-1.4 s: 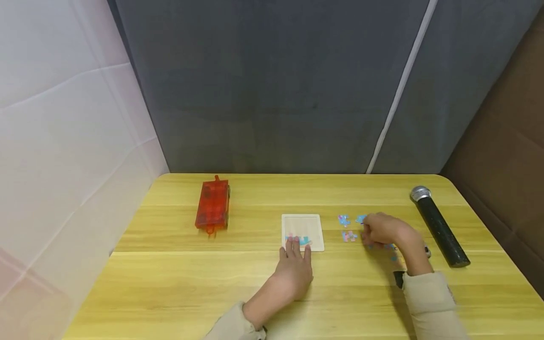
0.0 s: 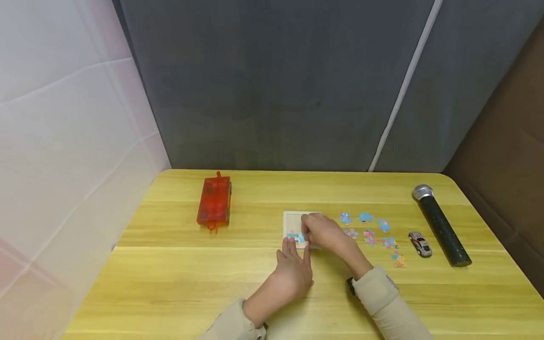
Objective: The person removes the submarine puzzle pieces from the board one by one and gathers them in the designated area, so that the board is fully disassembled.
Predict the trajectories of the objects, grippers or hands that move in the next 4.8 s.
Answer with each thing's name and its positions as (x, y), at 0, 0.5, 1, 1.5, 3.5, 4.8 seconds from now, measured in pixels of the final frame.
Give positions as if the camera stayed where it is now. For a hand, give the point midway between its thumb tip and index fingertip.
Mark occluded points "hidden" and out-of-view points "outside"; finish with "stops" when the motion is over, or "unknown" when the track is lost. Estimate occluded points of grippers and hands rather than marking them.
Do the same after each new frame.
teal jigsaw puzzle piece: (301, 238) (302, 237) (305, 236) (364, 245) (376, 252) hidden
blue, pink and orange jigsaw puzzle piece: (292, 236) (292, 236) (292, 236) (292, 236) (291, 235) (312, 240)
right hand: (294, 236) (295, 234) (298, 235) (350, 241) (280, 236) (295, 229)

